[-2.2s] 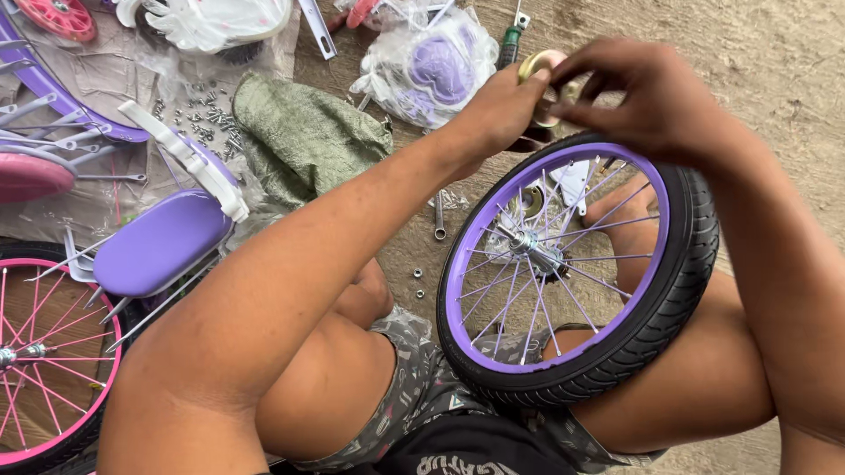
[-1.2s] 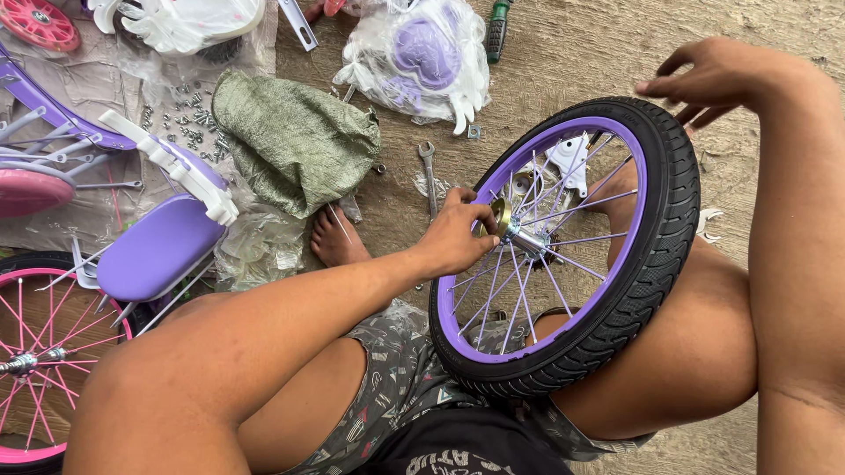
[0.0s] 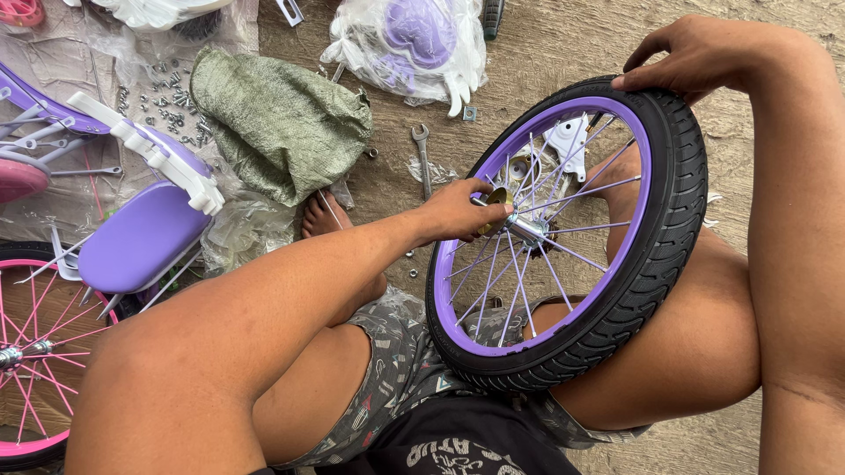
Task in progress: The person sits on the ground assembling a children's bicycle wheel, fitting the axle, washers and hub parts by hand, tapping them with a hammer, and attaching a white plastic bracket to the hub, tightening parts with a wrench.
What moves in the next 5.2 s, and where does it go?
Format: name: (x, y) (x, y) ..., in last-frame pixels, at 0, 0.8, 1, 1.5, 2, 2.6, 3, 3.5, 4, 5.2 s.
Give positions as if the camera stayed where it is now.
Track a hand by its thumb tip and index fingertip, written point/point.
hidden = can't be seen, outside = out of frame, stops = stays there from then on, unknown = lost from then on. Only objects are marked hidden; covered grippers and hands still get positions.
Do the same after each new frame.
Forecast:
purple-rimmed bicycle wheel with black tire: (565, 234) (564, 233) (564, 233) (563, 233) (553, 234) (545, 238) (547, 238) (544, 245) (548, 240) (510, 216)
round brass brake drum: (496, 207) (496, 208) (495, 208) (495, 207) (492, 204) (486, 203) (488, 205) (489, 210) (489, 215) (459, 209)
left hand: (511, 211)/(490, 192) (517, 211)/(488, 200) (517, 210)/(489, 200) (513, 212)/(486, 198) (506, 220)/(494, 183) (493, 230)/(489, 189) (489, 238)/(493, 182) (517, 210)/(485, 181) (539, 174)/(495, 167) (470, 233)/(467, 196)
right hand: (618, 85)/(640, 69) (616, 85)/(638, 66) (615, 84)/(635, 64) (611, 85)/(632, 67) (603, 85)/(622, 67) (598, 83)/(619, 67) (599, 84)/(622, 61) (521, 130)/(523, 92) (526, 124)/(529, 89) unknown

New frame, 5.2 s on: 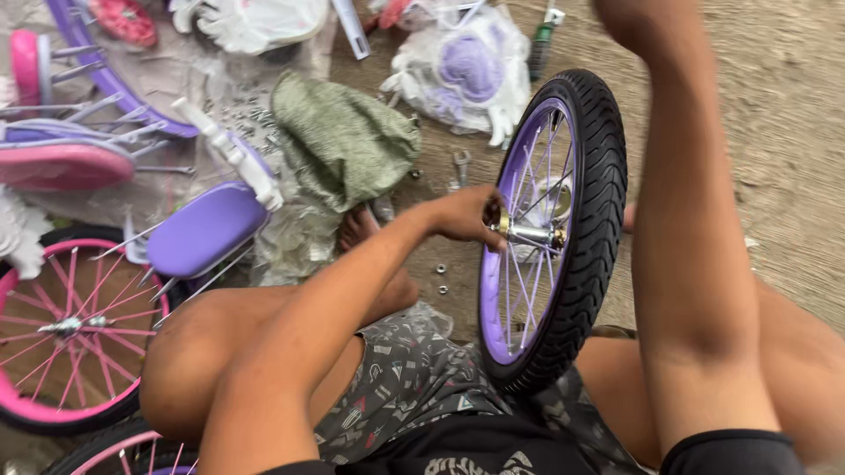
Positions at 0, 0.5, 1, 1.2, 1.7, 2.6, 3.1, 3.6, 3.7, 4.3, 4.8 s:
purple-rimmed bicycle wheel with black tire: (551, 234) (489, 191) (496, 211) (507, 199) (501, 157) (526, 206) (521, 211) (514, 210) (511, 207) (499, 203) (525, 218)
round brass brake drum: (500, 224) (496, 234) (491, 243) (491, 246) (493, 243) (500, 248) (497, 249) (494, 250) (493, 249) (487, 250) (486, 241)
left hand: (511, 246)/(508, 213) (503, 272)/(511, 205) (500, 254)/(489, 218) (497, 269)/(494, 217) (460, 197)/(462, 213) (507, 241)/(485, 253) (511, 253)/(494, 266) (493, 275)/(493, 229) (495, 276)/(492, 229) (500, 276)/(488, 247) (500, 267)/(491, 233)

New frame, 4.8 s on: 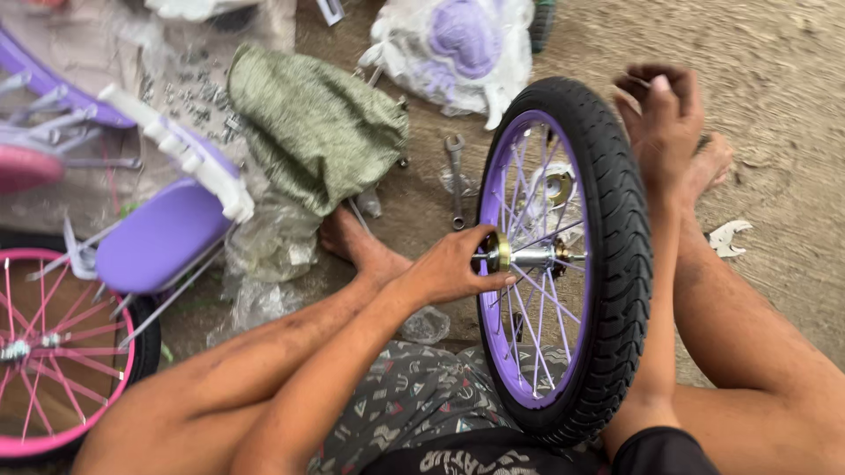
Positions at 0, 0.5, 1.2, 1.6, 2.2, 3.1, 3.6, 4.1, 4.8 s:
purple-rimmed bicycle wheel with black tire: (562, 260) (592, 256) (506, 331) stops
round brass brake drum: (496, 255) (512, 251) (488, 278) stops
white brake cover bracket: hidden hidden (679, 33) (519, 187) (532, 198) (588, 199) (567, 233) (579, 237) (551, 225)
left hand: (512, 282)/(497, 239) (523, 276)/(503, 220) (481, 212)/(441, 141) (579, 249)/(440, 92) (570, 199)/(479, 114) (524, 198)/(497, 137) (526, 197)/(527, 171) (552, 230)/(546, 172) (559, 256)/(525, 148)
right hand: (657, 87)/(645, 79) (627, 151)/(653, 146) (641, 103)/(739, 38) (536, 239)/(595, 140) (550, 241)/(617, 169) (629, 198)/(715, 110) (616, 190)/(660, 140) (622, 184)/(667, 139) (608, 194)/(629, 149)

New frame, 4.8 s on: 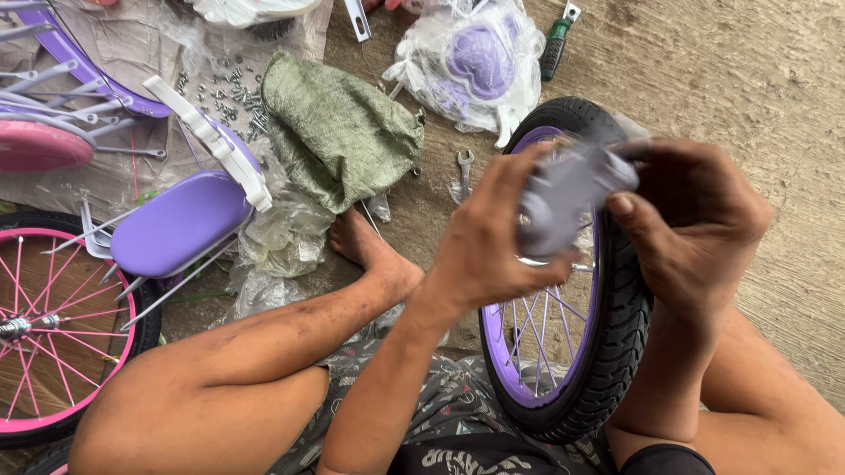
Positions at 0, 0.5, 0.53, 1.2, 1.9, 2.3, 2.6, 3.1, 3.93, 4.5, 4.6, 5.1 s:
purple-rimmed bicycle wheel with black tire: (565, 274) (567, 266) (565, 265) (567, 262) (563, 264) (570, 266) (575, 264) (569, 259) stops
white brake cover bracket: (568, 195) (466, 235) (468, 234) (496, 239) (504, 246) stops
small steel axle nut: hidden hidden hidden hidden hidden hidden hidden hidden (461, 284) (450, 236) hidden hidden
left hand: (565, 252)/(539, 148) (478, 261)/(455, 225) (480, 262)/(456, 226) (513, 265)/(477, 231) (459, 256)/(456, 238) (448, 278)/(448, 270) (438, 269)/(439, 256) (438, 270)/(442, 259) (466, 284)/(463, 274) (439, 229)/(448, 229) (430, 230)/(439, 229) (479, 240)/(489, 243)
right hand: (616, 185)/(636, 147) (634, 172)/(652, 153) (632, 172)/(651, 153) (641, 170)/(659, 159) (638, 176)/(654, 166) (647, 172)/(663, 165) (656, 180)/(673, 167) (658, 174)/(672, 164) (658, 175)/(672, 170) (650, 173)/(661, 168) stops

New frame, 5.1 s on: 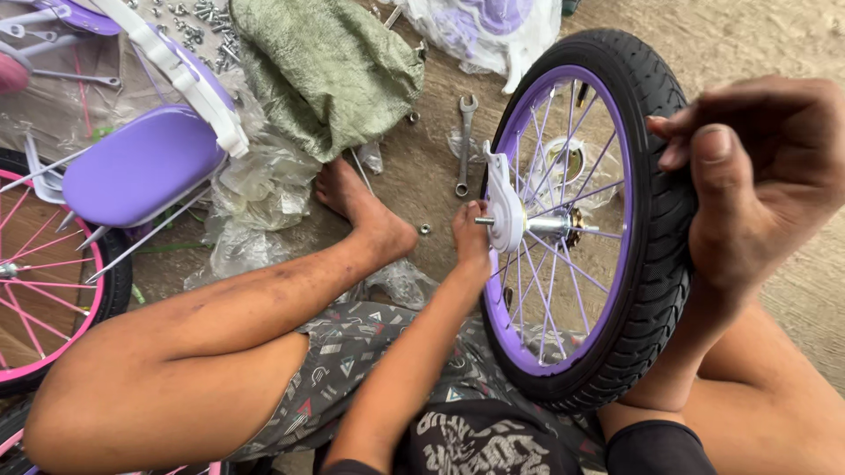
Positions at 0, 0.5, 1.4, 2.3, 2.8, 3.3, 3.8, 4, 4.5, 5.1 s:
left hand: (476, 195)/(485, 198) (495, 162)/(492, 163) (508, 273)/(495, 174) (465, 226)/(473, 208) stops
right hand: (707, 127)/(712, 125) (698, 137)/(702, 124) (688, 131)/(690, 129) (686, 138)/(691, 128) (674, 137)/(683, 128) stops

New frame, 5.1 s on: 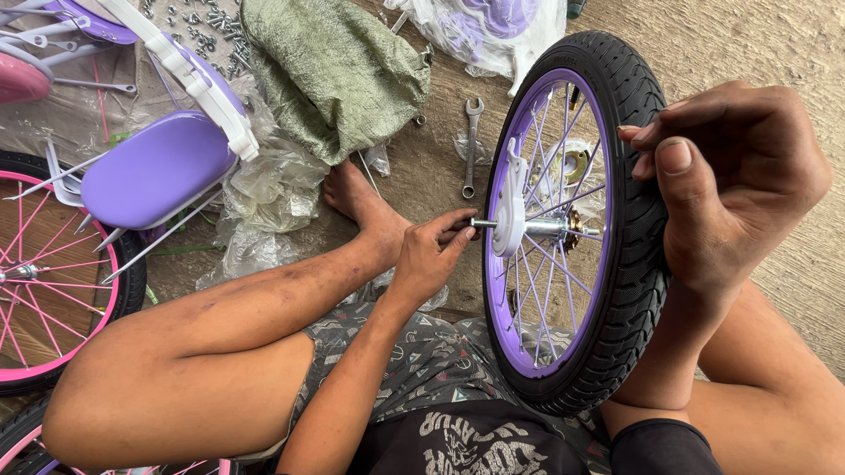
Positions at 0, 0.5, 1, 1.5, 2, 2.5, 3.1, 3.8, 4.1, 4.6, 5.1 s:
purple-rimmed bicycle wheel with black tire: (574, 223) (572, 224) (571, 228) (575, 230) (573, 226) (566, 223) (576, 256) (572, 181) (584, 193) (583, 215) (580, 219)
small steel axle nut: (473, 222) (470, 222) (470, 221) (470, 217) (472, 220) (475, 220) hidden hidden hidden (491, 200) (491, 200)
thick steel nut: (429, 230) (429, 230) (429, 230) (429, 230) (429, 230) (429, 230) (429, 230) (429, 230) (433, 220) (439, 204) (443, 191)
left hand: (471, 232)/(474, 210) (471, 231)/(473, 209) (470, 229)/(473, 207) (472, 224)/(470, 207) (463, 232)/(469, 199) (470, 222)/(466, 201) (500, 238)/(476, 200) (512, 212)/(500, 187) (489, 206)/(480, 206) (437, 221)/(423, 197) (459, 178)/(442, 179)
right hand: (675, 134)/(682, 125) (668, 133)/(676, 123) (656, 128)/(665, 115) (653, 121)/(666, 104) (657, 127)/(668, 107) (658, 127)/(667, 116) (611, 127)/(629, 104) (553, 130)/(554, 94) (604, 110)/(603, 79) (611, 123)/(612, 96) (608, 125)/(605, 100)

